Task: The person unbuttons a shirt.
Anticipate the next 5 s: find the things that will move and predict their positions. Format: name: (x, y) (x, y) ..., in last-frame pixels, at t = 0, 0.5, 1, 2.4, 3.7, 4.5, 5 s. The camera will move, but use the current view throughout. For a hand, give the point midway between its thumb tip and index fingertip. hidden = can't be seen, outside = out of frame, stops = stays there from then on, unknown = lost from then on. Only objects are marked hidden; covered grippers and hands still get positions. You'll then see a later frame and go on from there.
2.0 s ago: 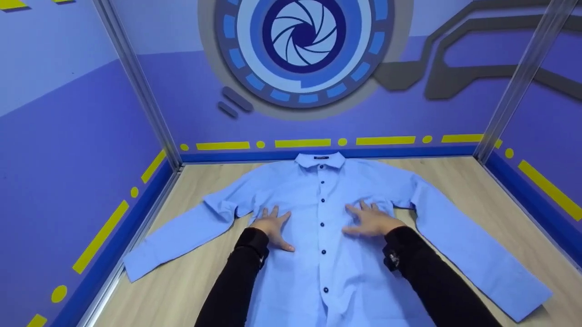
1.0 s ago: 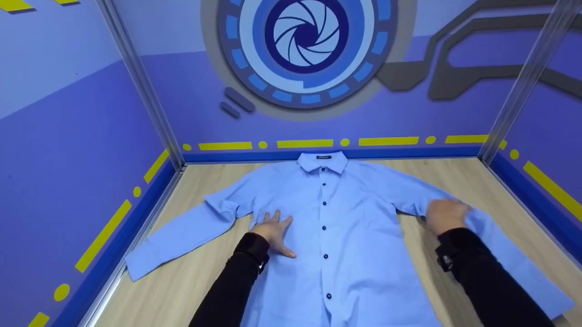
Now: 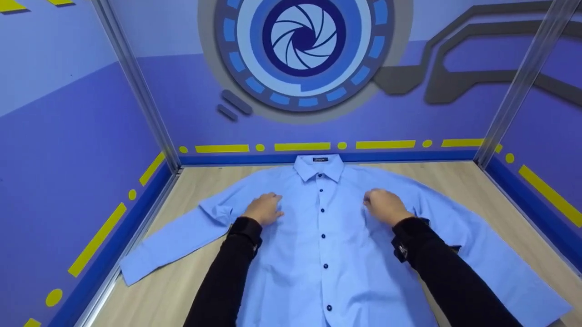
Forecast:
left hand: (286, 208) (280, 212) (273, 190) (261, 244) unknown
right hand: (365, 207) (370, 211) (375, 193) (404, 240) unknown

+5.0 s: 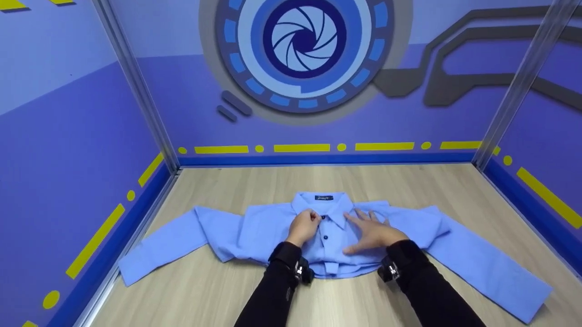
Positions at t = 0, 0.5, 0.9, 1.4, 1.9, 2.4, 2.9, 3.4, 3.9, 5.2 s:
right hand: (346, 229) (330, 225) (330, 229) stops

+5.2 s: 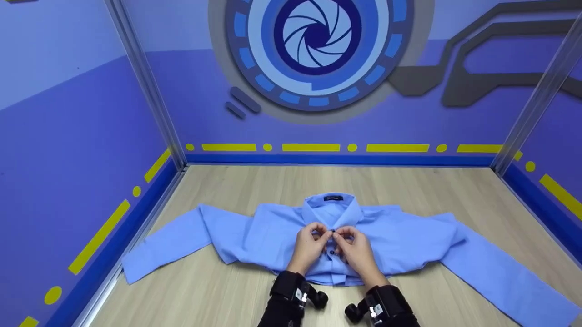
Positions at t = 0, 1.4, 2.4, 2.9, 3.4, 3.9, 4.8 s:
left hand: (334, 235) (336, 236) (336, 236) (334, 237) (329, 228) (310, 222) (339, 237)
right hand: (338, 237) (337, 241) (339, 240) (337, 238) (346, 230) (369, 222) (365, 221)

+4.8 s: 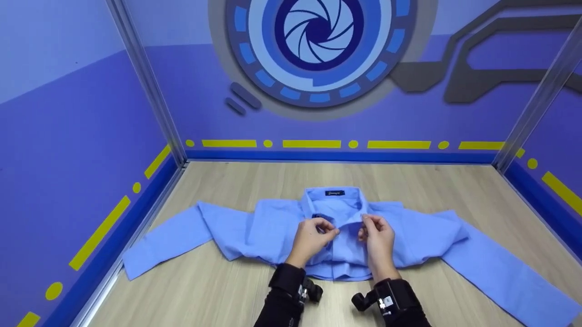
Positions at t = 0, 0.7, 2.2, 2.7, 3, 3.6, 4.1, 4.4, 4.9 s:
right hand: (366, 218) (354, 216) (340, 233) stops

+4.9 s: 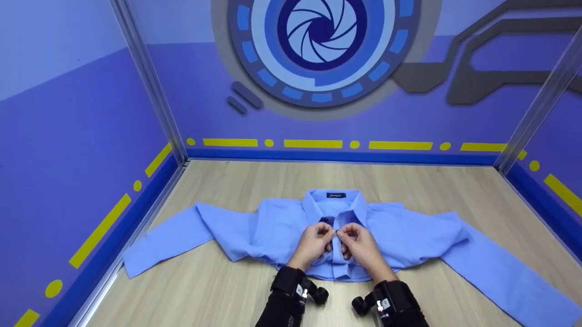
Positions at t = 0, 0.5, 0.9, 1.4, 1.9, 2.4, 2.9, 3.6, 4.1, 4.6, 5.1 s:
left hand: (338, 236) (337, 232) (336, 232) (338, 234) (338, 234) (332, 222) (318, 211) (343, 245) (344, 230) (340, 215) (343, 206)
right hand: (341, 236) (340, 237) (342, 236) (341, 236) (341, 236) (352, 228) (371, 217) (368, 211) (367, 211) (352, 215) (351, 205)

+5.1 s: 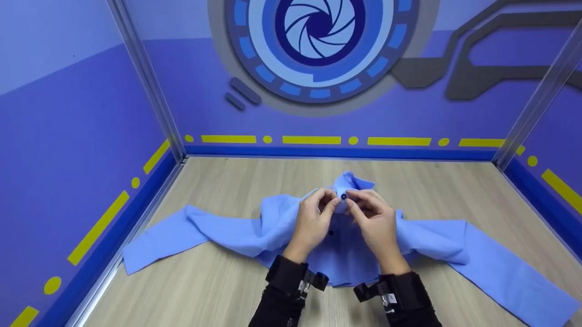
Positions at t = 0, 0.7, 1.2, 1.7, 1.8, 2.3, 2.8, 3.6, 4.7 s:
light blue button-up shirt: (342, 233) (335, 242) stops
left hand: (341, 202) (335, 227) stops
right hand: (349, 201) (339, 228) stops

